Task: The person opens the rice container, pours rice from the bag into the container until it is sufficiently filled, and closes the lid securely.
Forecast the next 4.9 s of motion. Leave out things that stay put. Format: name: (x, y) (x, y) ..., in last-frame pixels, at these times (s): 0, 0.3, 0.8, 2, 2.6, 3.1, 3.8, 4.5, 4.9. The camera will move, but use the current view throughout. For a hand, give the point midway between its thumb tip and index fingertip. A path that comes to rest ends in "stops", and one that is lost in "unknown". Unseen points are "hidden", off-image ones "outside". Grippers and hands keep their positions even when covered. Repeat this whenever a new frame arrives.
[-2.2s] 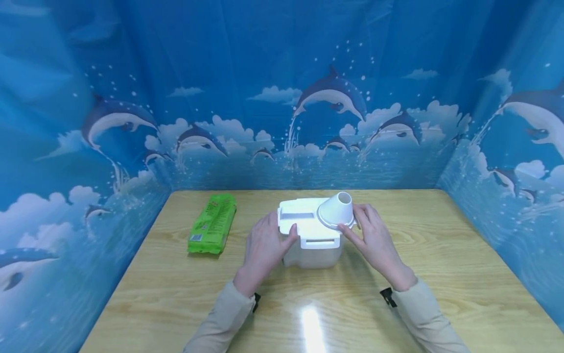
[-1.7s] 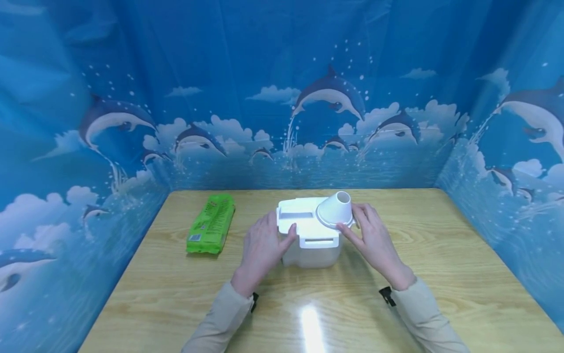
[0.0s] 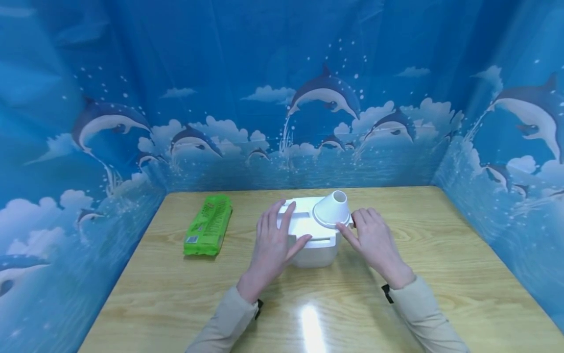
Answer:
left hand: (302, 220) (301, 219) (295, 215) (291, 241) (290, 223) (293, 229) (289, 229) (286, 234) (287, 235)
right hand: (344, 226) (343, 224) (343, 218) (334, 204) (330, 214) stops

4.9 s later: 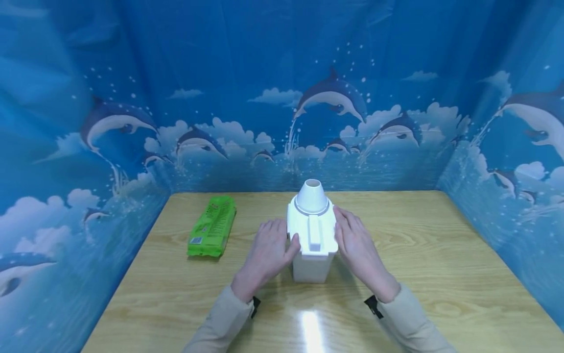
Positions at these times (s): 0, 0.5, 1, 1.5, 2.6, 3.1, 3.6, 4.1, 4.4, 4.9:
left hand: (293, 238) (292, 229) (300, 221) (300, 223) (301, 223) (301, 223) (301, 224) (301, 224) (303, 235) (305, 236)
right hand: (335, 216) (335, 216) (334, 216) (334, 220) (338, 232) (339, 235) (339, 237) (332, 225) (324, 241) (322, 238)

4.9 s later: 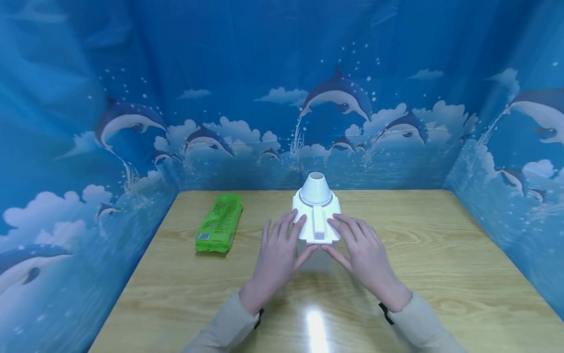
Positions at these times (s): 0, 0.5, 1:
white rice container with funnel lid: (316, 225) (314, 209) (311, 197)
left hand: (310, 232) (307, 215) (305, 201)
right hand: (326, 234) (323, 217) (320, 203)

